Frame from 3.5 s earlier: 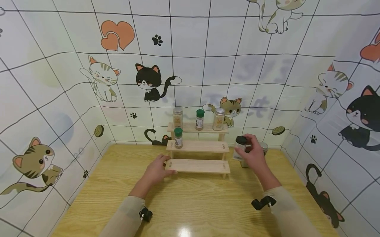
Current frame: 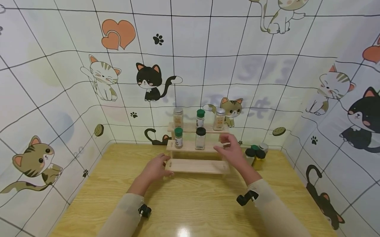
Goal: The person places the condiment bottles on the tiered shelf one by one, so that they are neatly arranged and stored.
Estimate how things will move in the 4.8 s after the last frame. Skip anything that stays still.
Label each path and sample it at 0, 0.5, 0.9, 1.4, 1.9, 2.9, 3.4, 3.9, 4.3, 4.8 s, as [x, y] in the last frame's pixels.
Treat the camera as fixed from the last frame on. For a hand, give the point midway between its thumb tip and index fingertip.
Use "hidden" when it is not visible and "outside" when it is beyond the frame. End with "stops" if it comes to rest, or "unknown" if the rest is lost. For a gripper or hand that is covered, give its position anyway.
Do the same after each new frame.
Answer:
black-capped bottle of yellow spice: [259, 160] [259, 160] [259, 160] [259, 160] [259, 160] [254, 154] [240, 146] [223, 141] [218, 139] [217, 139]
right hand: [220, 142] [244, 145] [259, 149] [262, 154] [262, 156] [257, 149] [242, 141] [226, 135] [220, 134] [218, 133]

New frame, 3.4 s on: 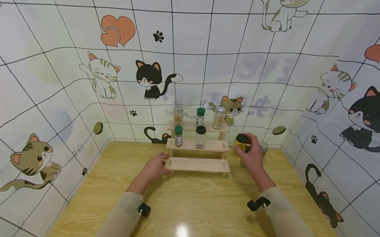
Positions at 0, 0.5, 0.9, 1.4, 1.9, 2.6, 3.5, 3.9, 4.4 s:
black-capped bottle of yellow spice: [240, 145] [224, 140] [218, 138] stops
right hand: [242, 140] [226, 134] [221, 133] [218, 132] [222, 134] [245, 144] [249, 153] [248, 157] [245, 156]

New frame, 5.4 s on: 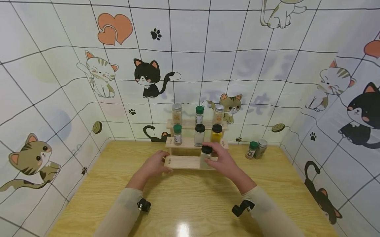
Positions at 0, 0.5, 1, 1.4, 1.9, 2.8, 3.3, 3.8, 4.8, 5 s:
black-capped bottle of pale green spice: [205, 157] [189, 156] [180, 155] [176, 156] stops
right hand: [206, 152] [189, 151] [179, 150] [177, 151] [176, 151] [209, 155] [241, 153] [254, 145] stops

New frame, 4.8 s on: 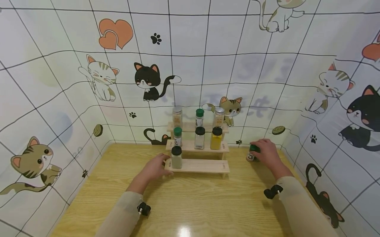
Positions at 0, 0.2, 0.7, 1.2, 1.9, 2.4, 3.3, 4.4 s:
green-capped labelled spice bottle: [252, 153] [251, 154] [244, 156] [236, 158] [217, 157] [204, 157] [200, 159] [199, 159]
right hand: [254, 148] [252, 149] [245, 150] [236, 150] [216, 151] [203, 152] [198, 153] [232, 157]

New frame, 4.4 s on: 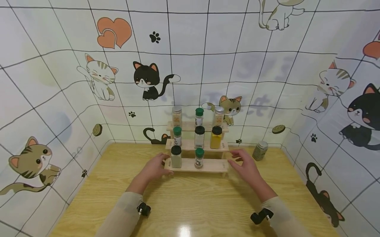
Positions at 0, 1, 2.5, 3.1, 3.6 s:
silver-capped jar of dark herbs: [260, 151] [260, 151] [256, 156] [243, 159] [230, 158]
right hand: [232, 156] [268, 153] [255, 154] [242, 159] [229, 156]

